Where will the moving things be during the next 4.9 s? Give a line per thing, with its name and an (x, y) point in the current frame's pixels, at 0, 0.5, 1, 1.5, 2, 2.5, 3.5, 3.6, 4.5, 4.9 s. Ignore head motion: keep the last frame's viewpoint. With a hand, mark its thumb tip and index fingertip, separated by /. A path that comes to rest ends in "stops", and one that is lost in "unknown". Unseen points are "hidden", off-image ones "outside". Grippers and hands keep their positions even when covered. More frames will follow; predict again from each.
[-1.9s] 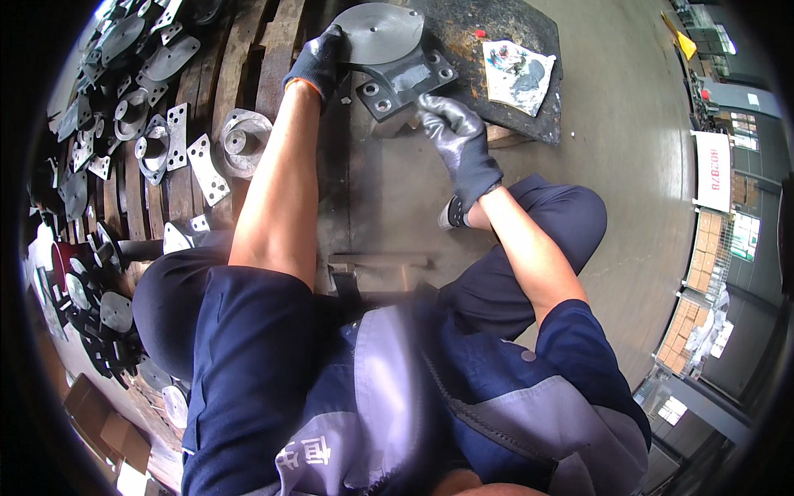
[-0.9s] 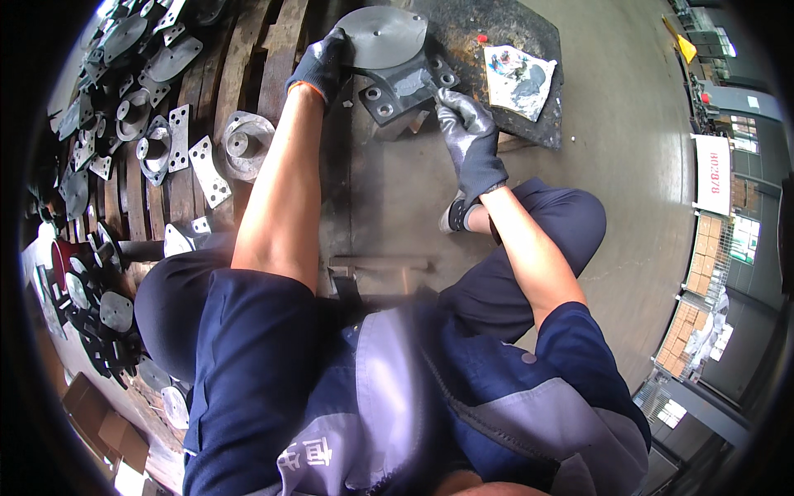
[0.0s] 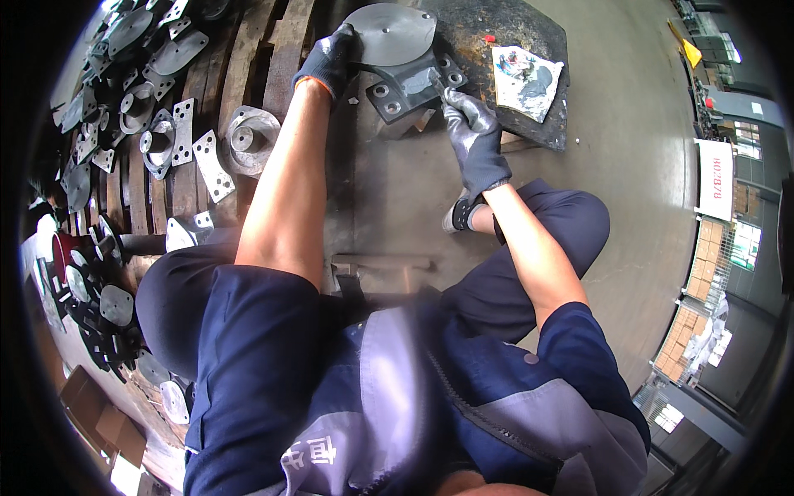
small thin putty scraper: (438, 82) (417, 99) (445, 78) (445, 82) (437, 82) (445, 84) (414, 97) (418, 98) (425, 92) (397, 108)
right hand: (447, 108)/(447, 96) (437, 121)/(428, 108) (457, 104)/(455, 90) (459, 121)/(455, 90) (454, 106)/(449, 95) (458, 111)/(455, 92) (432, 122)/(426, 108) (436, 116)/(430, 102) (434, 118)/(432, 104) (421, 133)/(413, 119)

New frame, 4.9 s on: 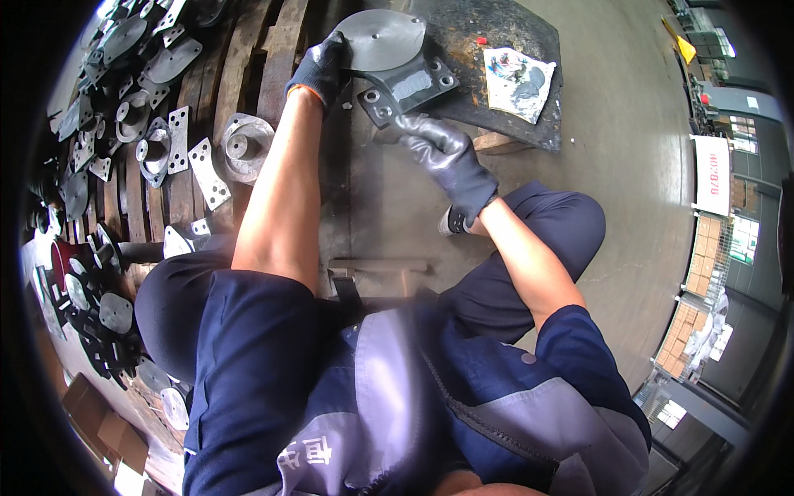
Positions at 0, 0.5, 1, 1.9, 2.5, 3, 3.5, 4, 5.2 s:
gray metal bracket with oval plate and putty patch: (392, 66) (394, 65) (400, 48) (145, 346) (158, 377) (152, 385) stops
small thin putty scraper: (391, 113) (469, 89) (459, 90) hidden hidden (542, 23) (574, 46) (606, 67) (588, 49)
left hand: (342, 30)/(354, 46) (350, 34)/(357, 41) (382, 35)/(389, 18) (125, 349)/(124, 356) (153, 399)/(156, 404) (160, 395)/(162, 401) (269, 272)/(268, 274) (283, 266)/(282, 268) (234, 211)/(235, 209)
right hand: (415, 137)/(407, 123) (472, 107)/(457, 106) (465, 104)/(438, 92) (507, 60)/(487, 55) (502, 39)/(479, 37) (552, 44)/(533, 28) (575, 66)/(561, 48) (598, 84)/(592, 63) (583, 66)/(574, 45)

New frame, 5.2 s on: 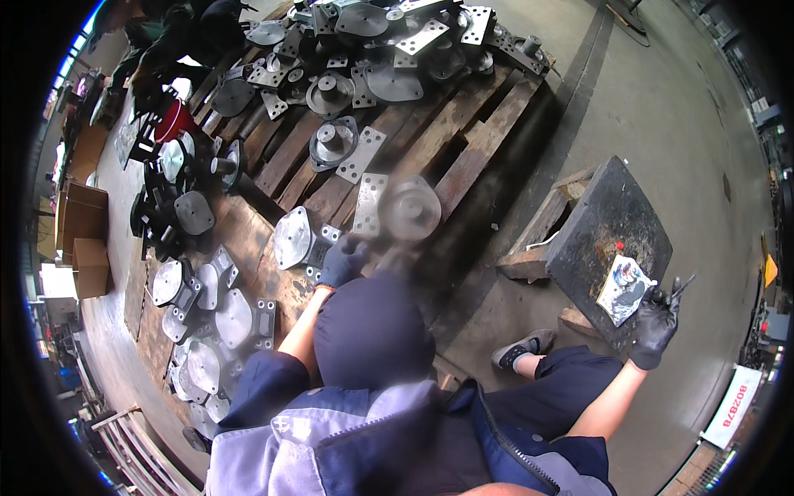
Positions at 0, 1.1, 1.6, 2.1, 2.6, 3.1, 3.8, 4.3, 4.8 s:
small thin putty scraper: (684, 285) (676, 289) (665, 278) (671, 286) (665, 278) (656, 264) (652, 258) (656, 265) (671, 268)
metal bracket with oval plate and peg: (391, 81) (391, 81) (384, 91) (396, 124) (420, 113) (445, 129) (462, 117) (438, 142) (445, 157)
left hand: (365, 246)/(366, 244) (391, 95)/(404, 100) (391, 117)/(385, 112) (384, 131)/(385, 130) (422, 114)/(412, 110) (451, 141)/(449, 139) (457, 120)/(450, 113) (466, 154)/(462, 139) (363, 121)/(355, 115)
right hand: (673, 298)/(676, 278) (671, 299)/(674, 281) (666, 286)/(668, 266) (669, 299)/(671, 278) (662, 292)/(663, 270) (657, 275)/(655, 256) (656, 268)/(650, 253) (656, 277)/(654, 259) (661, 283)/(666, 259)

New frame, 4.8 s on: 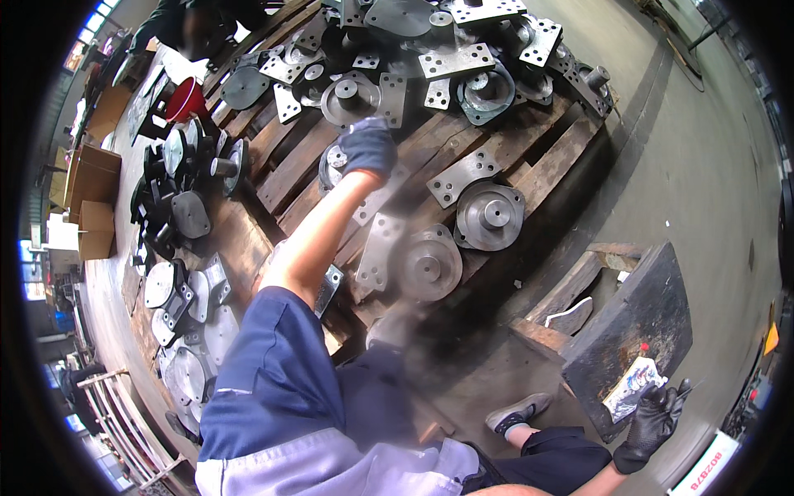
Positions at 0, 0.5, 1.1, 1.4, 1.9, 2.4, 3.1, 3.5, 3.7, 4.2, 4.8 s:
small thin putty scraper: (685, 388) (682, 371) (684, 390) (686, 397) (686, 388) (693, 377) (683, 396) (675, 399) (671, 395) (670, 409) (669, 404)
metal bracket with oval plate and peg: (360, 99) (354, 101) (372, 133) (366, 217) (338, 230) (330, 228) (344, 237) stops
metal bracket with oval plate and embossed lettering: (453, 63) (453, 63) (453, 63) (453, 63) (453, 63) (453, 63) (453, 63) (453, 63) (460, 61) (422, 99) (405, 231)
left hand: (389, 140)/(381, 131) (380, 110)/(379, 110) (357, 105)/(361, 101) (344, 201)/(347, 185) (296, 218)/(291, 213) (343, 254)/(331, 240) (412, 199)/(412, 193) (434, 75)/(437, 65) (436, 58)/(432, 48) (426, 117)/(432, 116) (381, 240)/(396, 238)
right hand: (670, 402)/(684, 376) (655, 380)/(675, 362) (673, 406)/(683, 382) (674, 411)/(683, 389) (676, 399)/(685, 375) (673, 393)/(682, 372) (675, 406)/(685, 383) (667, 410)/(677, 387) (666, 406)/(672, 385) (663, 419)/(671, 399) (658, 421)/(667, 395)

